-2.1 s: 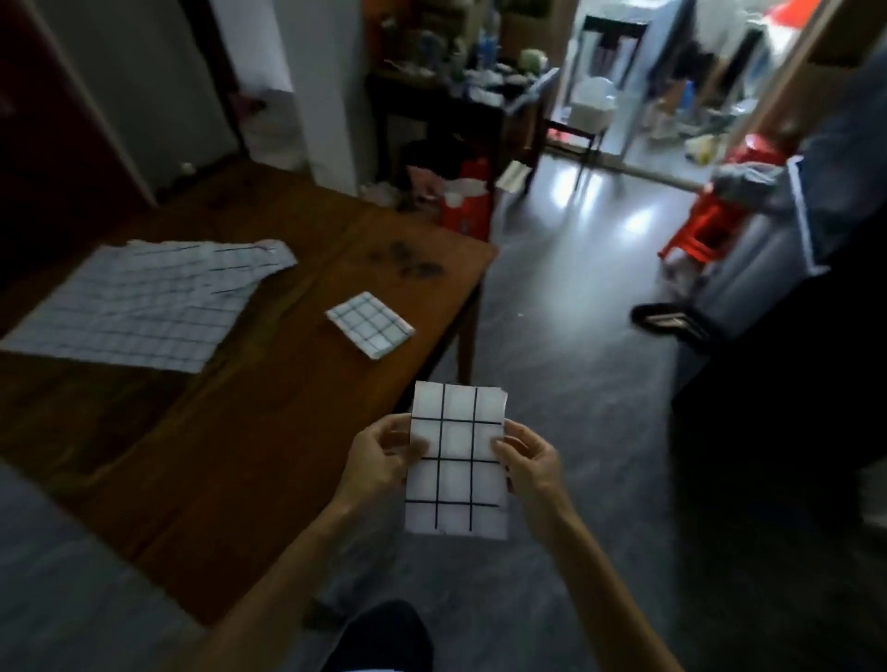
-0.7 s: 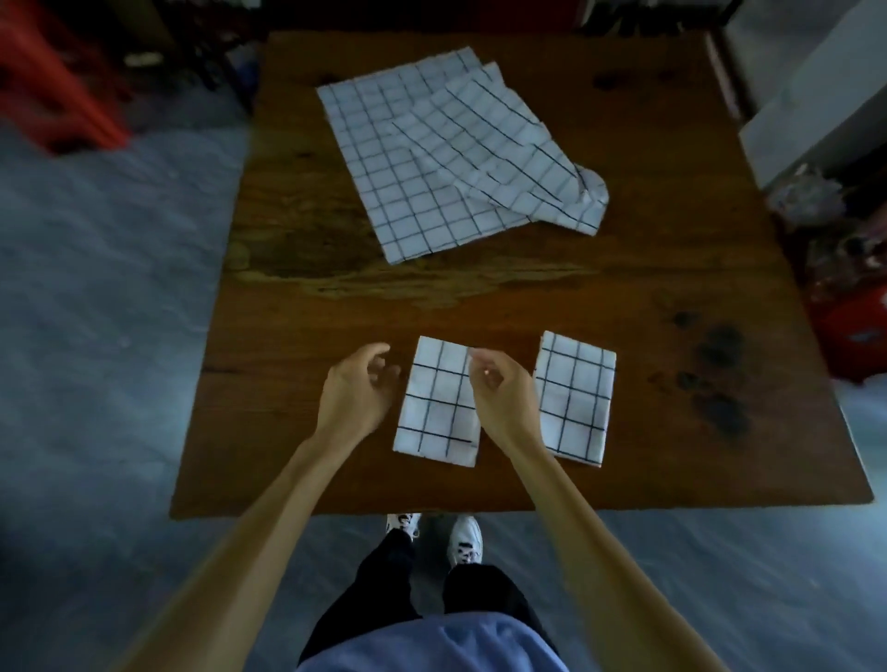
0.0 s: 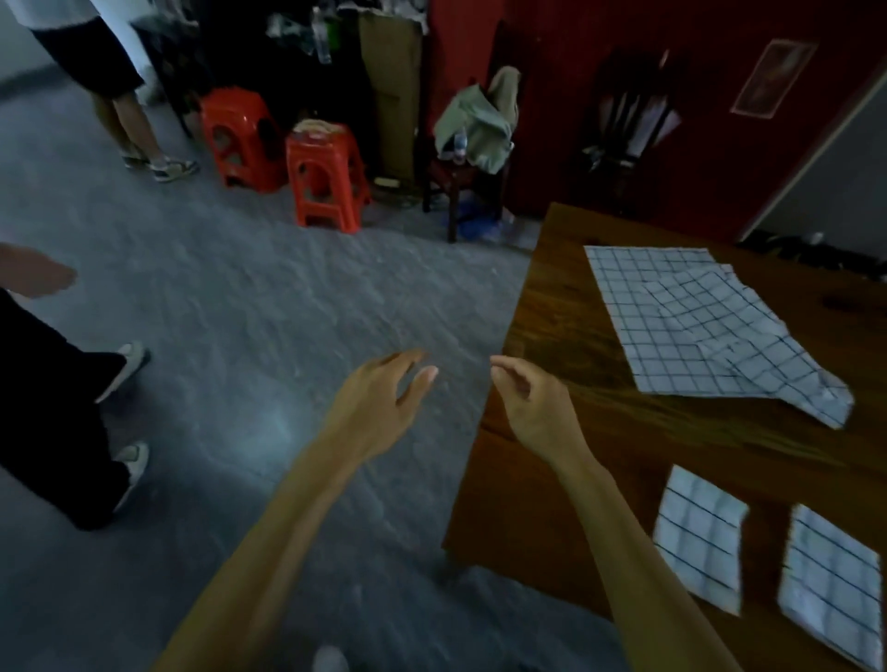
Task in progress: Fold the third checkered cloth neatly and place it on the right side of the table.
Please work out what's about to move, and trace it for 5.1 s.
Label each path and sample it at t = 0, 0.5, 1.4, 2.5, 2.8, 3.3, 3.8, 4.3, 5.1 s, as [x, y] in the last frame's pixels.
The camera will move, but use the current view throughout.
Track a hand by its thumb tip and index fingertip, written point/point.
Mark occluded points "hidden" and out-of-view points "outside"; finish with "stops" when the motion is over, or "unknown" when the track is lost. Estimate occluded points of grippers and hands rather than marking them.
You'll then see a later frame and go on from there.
white checkered cloth: [741, 337] [741, 337] [741, 337] [741, 337] [741, 337] [741, 337] [741, 337] [735, 335] [795, 281]
left hand: [433, 369]/[423, 354] [374, 245]/[377, 252] [496, 101]/[500, 110] [687, 119]/[703, 130] [716, 126]/[729, 138] [738, 186]/[747, 200] [713, 257]/[723, 271] [745, 264]/[740, 273] outside
right hand: [492, 367]/[487, 360] [421, 262]/[434, 255] [526, 126]/[537, 129] [679, 143]/[688, 153] [697, 134]/[705, 145] [706, 188]/[707, 202] [696, 255]/[694, 270] [712, 271]/[717, 282] [787, 203]/[779, 211]

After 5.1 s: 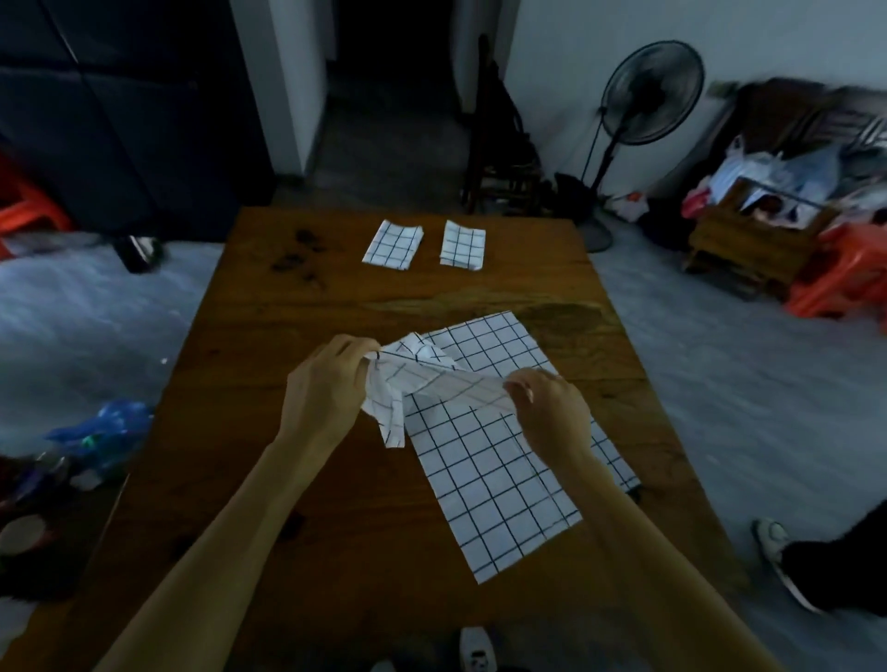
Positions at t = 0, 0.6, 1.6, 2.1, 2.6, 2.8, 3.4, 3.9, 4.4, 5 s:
white checkered cloth: [432, 380] [477, 380] [461, 441] [448, 446] [439, 477] [435, 485] [427, 524] [433, 524] [427, 534] [431, 538]
left hand: [362, 362]/[372, 342] [354, 368]/[361, 336] [369, 315]/[378, 302] unknown
right hand: [511, 379]/[509, 384] [620, 362]/[615, 356] [566, 330]/[560, 323] [531, 354]/[524, 346] [523, 440]/[513, 435] [515, 475]/[501, 467] [509, 593]/[490, 574] [475, 464]/[484, 444] [508, 496]/[517, 483] [480, 512]/[505, 485]

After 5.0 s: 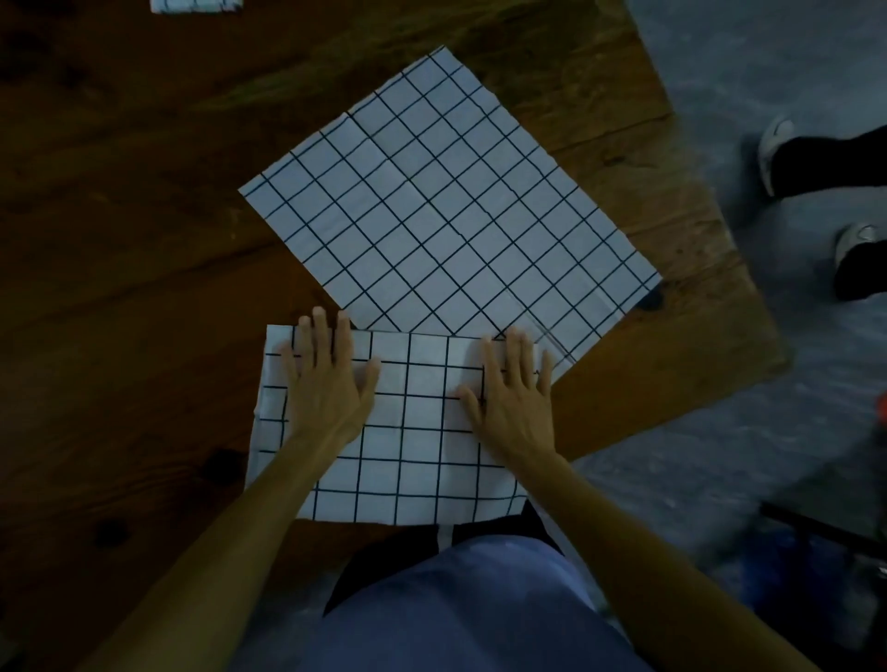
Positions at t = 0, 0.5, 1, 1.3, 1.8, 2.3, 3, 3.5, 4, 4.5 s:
white checkered cloth: [409, 427] [391, 428] [385, 426] [384, 423] [394, 431] [391, 337] stops
left hand: [373, 356]/[340, 314] [326, 360]/[280, 329] [314, 349]/[257, 329] [385, 358]/[365, 321] [361, 342]/[365, 339] [331, 276]/[320, 235] [328, 303]/[288, 270] [310, 311]/[268, 280] [328, 318]/[289, 286] [351, 328]/[318, 293]
right hand: [462, 382]/[488, 336] [445, 379]/[457, 333] [410, 385]/[426, 337] [406, 363]/[412, 321] [423, 342]/[420, 326] [402, 250]/[397, 234] [423, 261]/[432, 221] [430, 260]/[438, 215] [425, 269]/[425, 236] [393, 292]/[385, 252]

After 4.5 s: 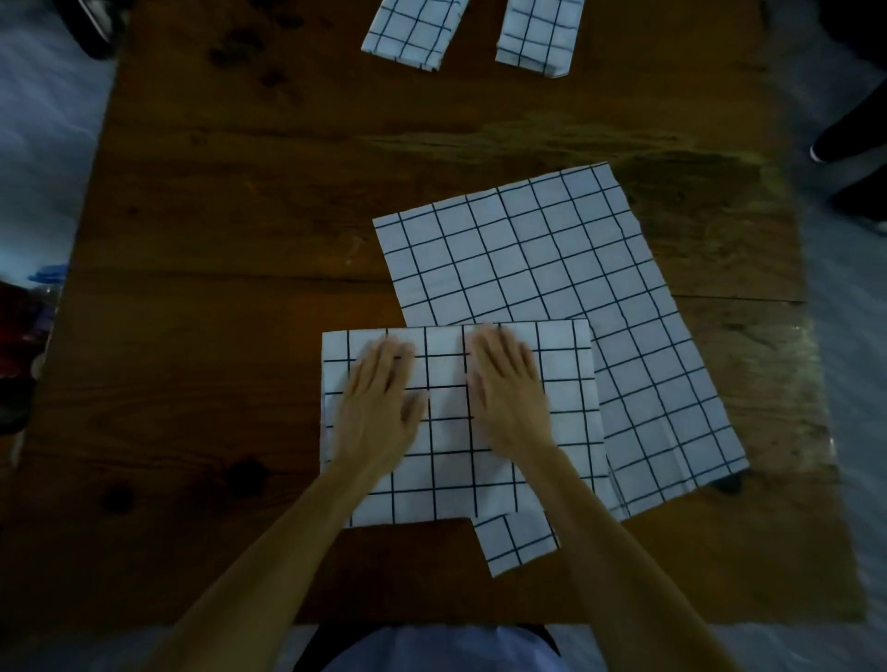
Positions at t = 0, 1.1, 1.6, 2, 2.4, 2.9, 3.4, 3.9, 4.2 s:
white checkered cloth: [460, 423] [465, 426] [456, 433] [448, 474] [488, 551] [800, 519] [748, 505] [664, 415] [599, 431]
left hand: [421, 391]/[403, 344] [449, 339]/[452, 341] [467, 296]/[473, 310] [444, 301]/[456, 251] [479, 314]/[487, 281] [700, 280]/[689, 261] [562, 285]/[565, 268] [502, 258]/[514, 211] [389, 245]/[400, 230]
right hand: [474, 372]/[480, 330] [480, 349]/[469, 331] [486, 324]/[480, 328] [529, 291]/[521, 323] [567, 256]/[541, 292] [823, 208]/[802, 198] outside [677, 173]/[639, 180] [696, 208]/[673, 195]

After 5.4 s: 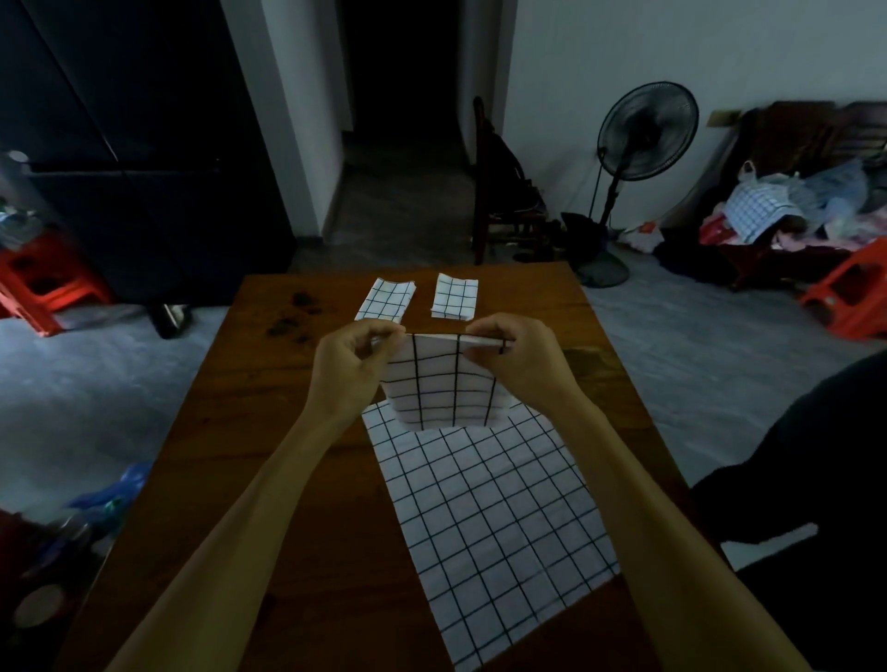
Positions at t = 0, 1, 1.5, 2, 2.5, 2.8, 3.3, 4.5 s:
white checkered cloth: [443, 381] [435, 386] [446, 395] [420, 429] [418, 432] [434, 400] [437, 403] [465, 395]
left hand: [399, 338]/[403, 327] [397, 336]/[391, 315] [388, 345]/[382, 325] [406, 363]/[410, 336] [413, 375]/[415, 357] [397, 400]/[397, 388] [431, 361]/[433, 356] [442, 378]/[440, 388]
right hand: [466, 350]/[463, 331] [491, 333]/[486, 306] [504, 329]/[496, 303] [418, 360]/[408, 358] [414, 353]/[403, 348] [440, 325]/[432, 318] [431, 342]/[422, 340] [468, 329]/[462, 322]

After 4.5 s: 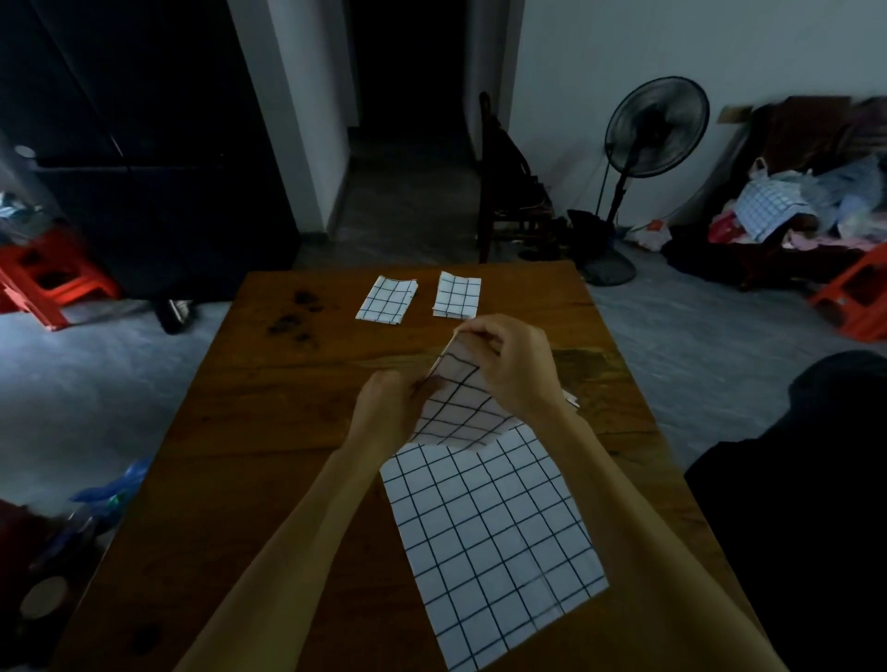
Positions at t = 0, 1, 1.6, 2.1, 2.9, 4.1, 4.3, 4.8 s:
white checkered cloth: [462, 399] [447, 407] [459, 414] [461, 410] [462, 396] [464, 395] [470, 402] [476, 436]
left hand: [438, 381]/[437, 391] [414, 368]/[428, 355] [433, 356]/[451, 340] [451, 353]/[461, 349] [470, 347]/[479, 337] [422, 353]/[428, 357] [425, 355]/[428, 359] [473, 365]/[478, 363]
right hand: [465, 332]/[459, 324] [487, 332]/[471, 362] [468, 364]/[457, 365] [461, 358]/[454, 359] [472, 372]/[471, 387] [509, 351]/[499, 349] [510, 350]/[502, 347] [473, 375]/[465, 369]

